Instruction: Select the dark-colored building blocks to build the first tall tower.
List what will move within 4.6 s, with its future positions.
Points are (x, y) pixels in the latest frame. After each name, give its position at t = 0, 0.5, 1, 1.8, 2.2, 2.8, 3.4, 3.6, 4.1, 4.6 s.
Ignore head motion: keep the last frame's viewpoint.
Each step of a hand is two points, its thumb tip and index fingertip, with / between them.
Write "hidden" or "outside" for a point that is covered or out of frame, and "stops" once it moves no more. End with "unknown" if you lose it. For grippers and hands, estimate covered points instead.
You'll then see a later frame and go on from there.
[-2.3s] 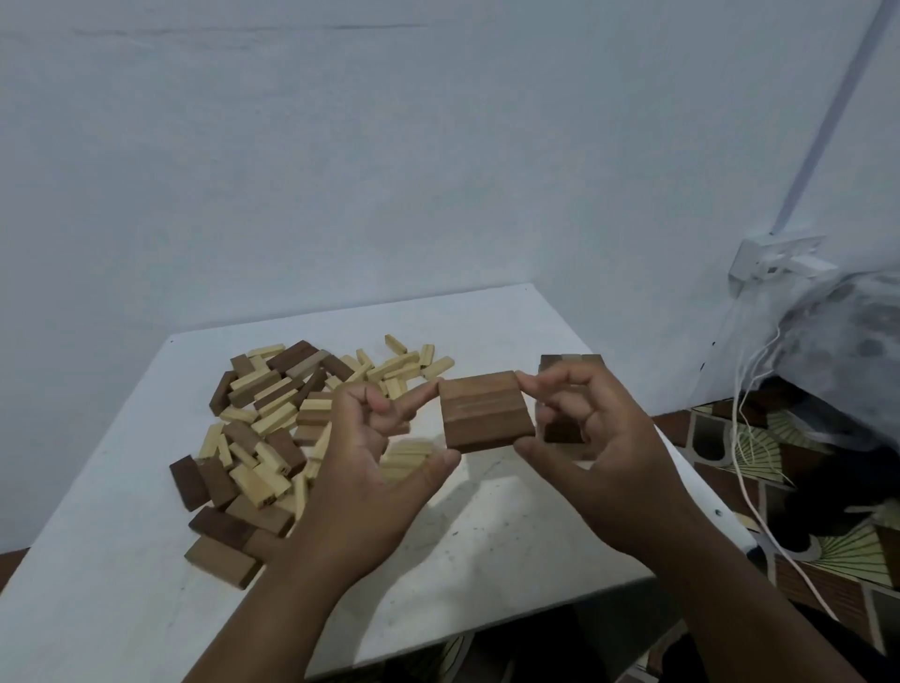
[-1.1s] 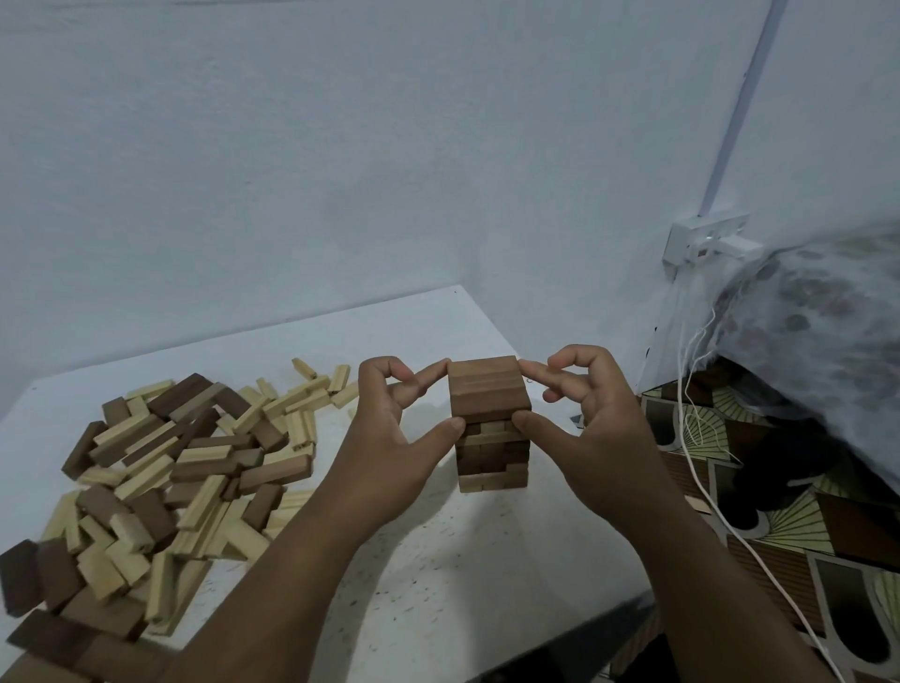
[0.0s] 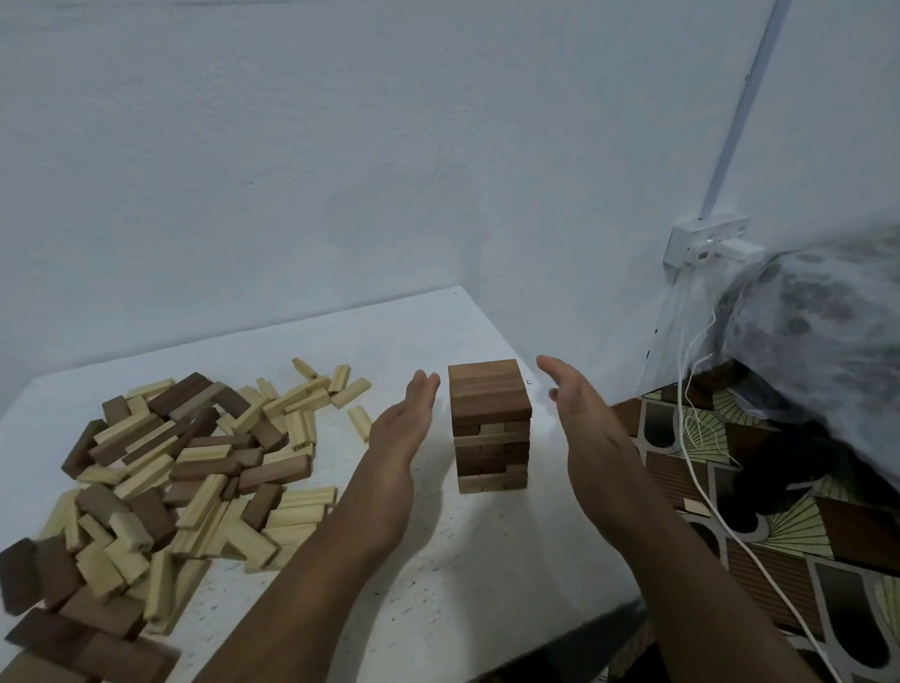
dark brown wooden block: (51, 635) (51, 635) (51, 635) (51, 635) (51, 635) (63, 643) (99, 657) (145, 675) (273, 645) (274, 654)
light brown wooden block: (38, 670) (38, 670) (38, 670) (38, 670) (38, 670) outside outside (275, 644) (305, 630) (296, 645)
brown wooden block: (127, 659) (127, 659) (127, 659) (134, 654) (139, 652) (150, 656) (270, 621) (308, 610) (341, 608) (332, 632)
left hand: (435, 400)/(439, 360) (431, 400)/(456, 382) (426, 389)/(450, 377) (187, 591)/(199, 601) outside outside outside/(56, 657) outside (230, 677)/(260, 654) outside/(256, 679)
right hand: (568, 372)/(537, 351) (544, 390)/(508, 370) (553, 398)/(512, 374) (254, 581)/(263, 523) outside outside/(88, 680) outside outside/(272, 650) outside/(296, 623) outside/(289, 630)

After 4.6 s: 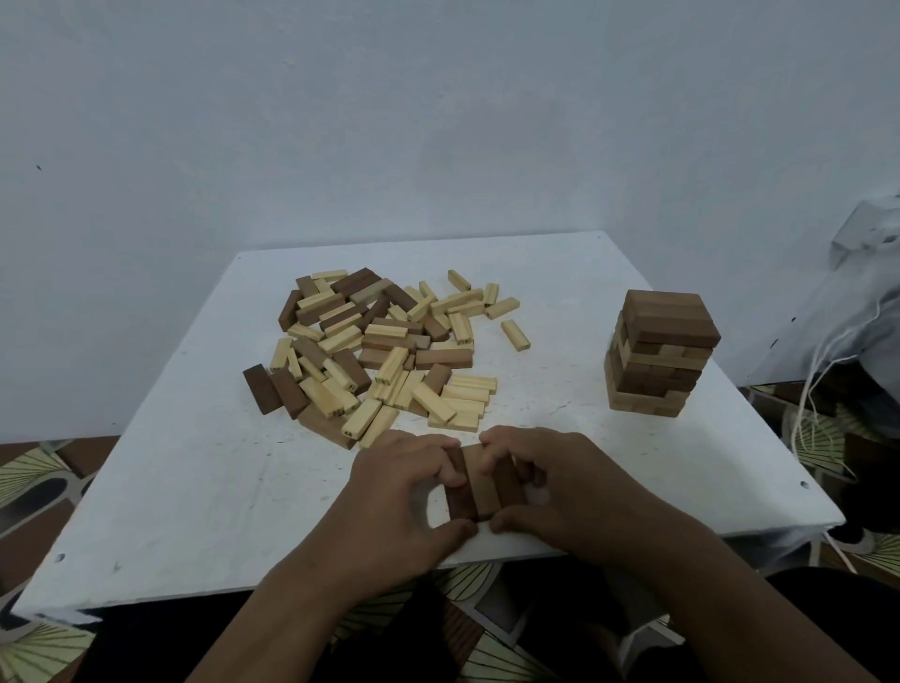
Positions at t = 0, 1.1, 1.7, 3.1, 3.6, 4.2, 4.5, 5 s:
dark brown wooden block: (458, 484) (453, 477) (602, 315) (649, 302) stops
light brown wooden block: (482, 480) (478, 475) (637, 316) (679, 302) stops
brown wooden block: (508, 480) (505, 474) (679, 316) (708, 303) stops
left hand: (476, 529)/(460, 491) (474, 519)/(453, 429) (629, 355)/(597, 257) (674, 328)/(654, 238) (678, 330)/(663, 221) (464, 369)/(477, 328) (320, 444)/(328, 414) (333, 450)/(310, 443)
right hand: (487, 524)/(479, 467) (492, 514)/(484, 455) (652, 359)/(659, 299) (689, 331)/(697, 263) (689, 331)/(697, 253) (509, 352)/(511, 323) (374, 424)/(369, 402) (376, 413)/(376, 415)

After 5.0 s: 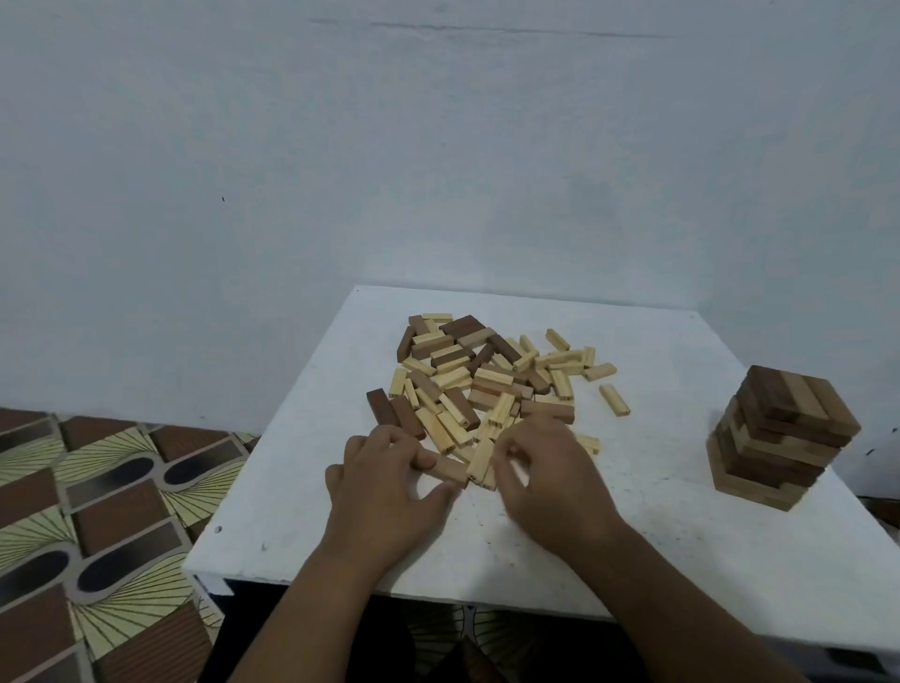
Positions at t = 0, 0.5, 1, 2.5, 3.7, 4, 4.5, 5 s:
tan wooden block: (443, 466) (438, 478) (435, 455) (568, 517) (586, 533) (581, 531) stops
reddish brown wooden block: (531, 432) (531, 432) (531, 432) (592, 518) (597, 534) (594, 528) stops
medium brown wooden block: (547, 411) (540, 408) (539, 402) hidden (624, 522) (620, 517) stops
left hand: (455, 479)/(433, 469) (422, 482)/(444, 458) (433, 466)/(438, 441) (587, 518)/(574, 504) (575, 551)/(583, 516) (568, 551)/(577, 515) stops
right hand: (497, 452)/(495, 454) (536, 427)/(541, 427) (525, 418)/(524, 395) (592, 512)/(611, 523) (614, 578)/(606, 530) (607, 564)/(603, 530) (611, 556)/(602, 527) (610, 557)/(602, 536)

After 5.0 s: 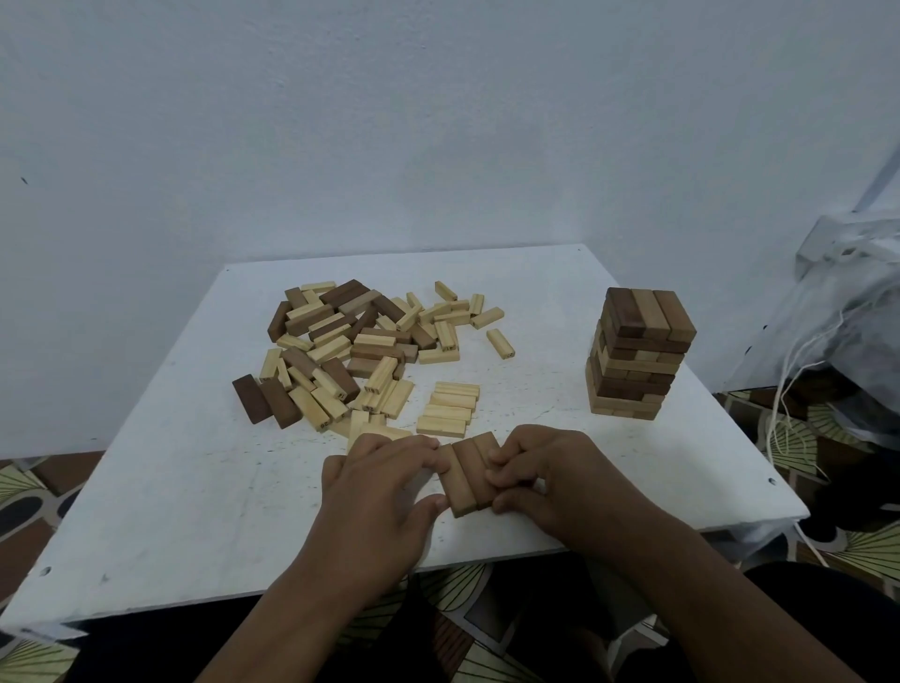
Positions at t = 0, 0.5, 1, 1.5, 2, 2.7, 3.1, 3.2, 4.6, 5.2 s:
tan wooden block: (456, 480) (455, 487) (466, 507) (471, 510) (483, 438) (652, 291) (664, 305) (662, 307) (657, 313) (657, 313)
reddish brown wooden block: (475, 472) (472, 473) (469, 483) (470, 485) (477, 413) (645, 271) (659, 288) (657, 290) (651, 297) (651, 297)
medium brown wooden block: (494, 456) (486, 456) (469, 461) (470, 462) (473, 391) (635, 256) (649, 274) (650, 277) (646, 283) (646, 283)
left hand: (446, 503)/(449, 469) (448, 508)/(450, 469) (443, 522)/(454, 480) (446, 528)/(443, 441) (455, 467)/(398, 390) (625, 299)/(585, 240) (637, 307)/(613, 249) (636, 309)/(612, 251) (611, 283)/(629, 269) (613, 283)/(623, 270)
right hand: (488, 500)/(481, 481) (448, 534)/(493, 498) (481, 529)/(492, 465) (495, 537)/(490, 446) (515, 453)/(531, 388) (678, 307)/(719, 255) (687, 321)/(734, 273) (685, 326)/(732, 278) (771, 311)/(684, 286) (739, 303)/(663, 286)

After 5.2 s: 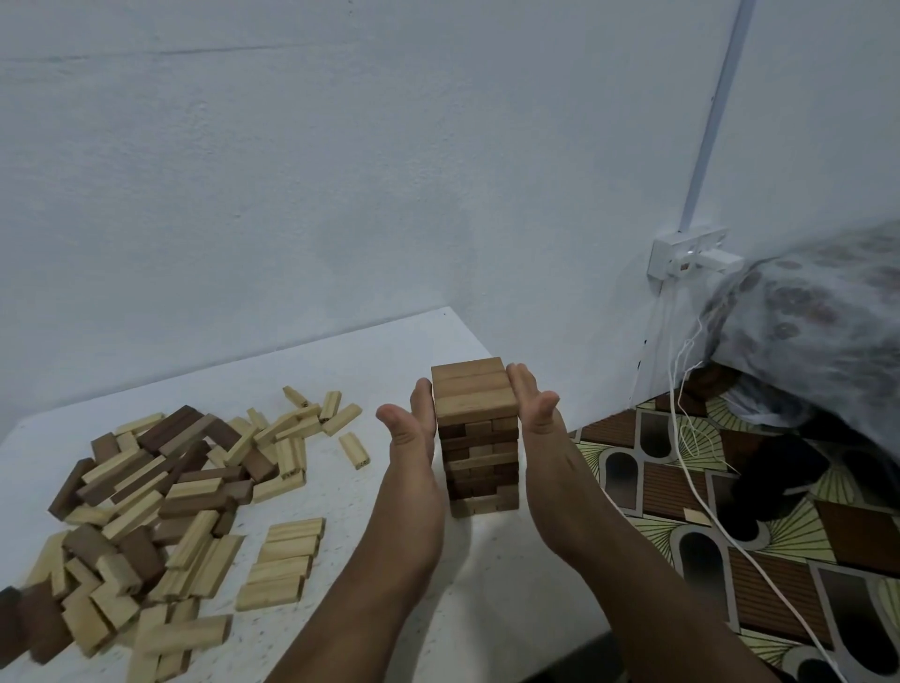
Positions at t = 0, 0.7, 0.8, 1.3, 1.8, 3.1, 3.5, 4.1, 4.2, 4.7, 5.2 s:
very dark brown wooden block: (10, 624) (10, 624) (10, 624) (10, 624) (10, 624) (10, 624) (14, 628) outside outside outside outside
brown wooden block: (44, 621) (44, 621) (44, 621) (44, 621) (44, 621) (44, 621) (44, 626) (120, 491) (150, 483) (148, 474) (146, 465)
brown wooden block: (142, 556) (142, 556) (142, 556) (142, 556) (142, 556) (142, 556) (142, 556) (142, 556) (142, 556) (142, 550) (80, 530)
left hand: (388, 405)/(433, 364) (388, 398)/(427, 359) (386, 393)/(430, 356) (398, 388)/(438, 353) (399, 395)/(438, 360) outside outside outside outside outside outside
right hand: (536, 390)/(490, 364) (554, 398)/(507, 360) (538, 391)/(498, 362) (548, 394)/(504, 358) (543, 397)/(507, 359) (30, 676)/(24, 632) outside/(15, 682) (60, 522)/(50, 523) (106, 513)/(95, 523) (149, 532)/(150, 542) (70, 515)/(92, 501)

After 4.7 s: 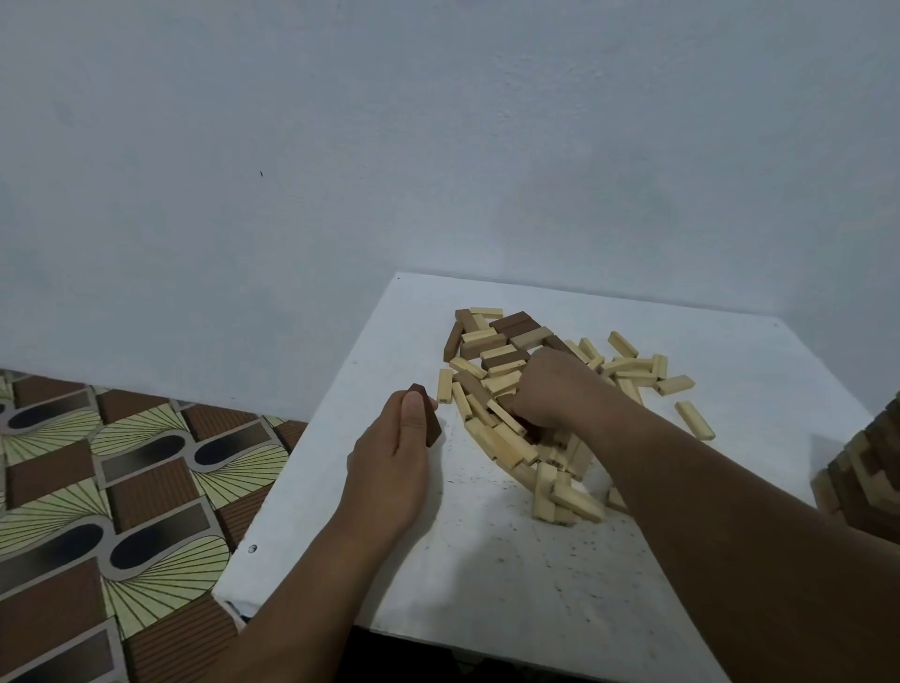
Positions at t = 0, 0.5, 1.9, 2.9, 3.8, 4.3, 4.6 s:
very dark brown wooden block: (425, 414) (438, 415) (674, 581) (674, 588) (702, 570) outside outside
brown wooden block: (546, 358) (549, 351) (762, 598) (731, 598) (761, 584) outside outside
brown wooden block: (520, 414) (523, 380) (713, 586) (713, 596) (745, 580) outside outside
left hand: (415, 399)/(435, 413) (431, 400)/(452, 426) (699, 639)/(705, 581) (692, 639)/(708, 571) (737, 629)/(731, 530) outside outside
right hand: (521, 402)/(529, 411) (519, 366)/(531, 362) (743, 590)/(742, 576) (715, 648)/(703, 538) (758, 636)/(765, 548) outside outside

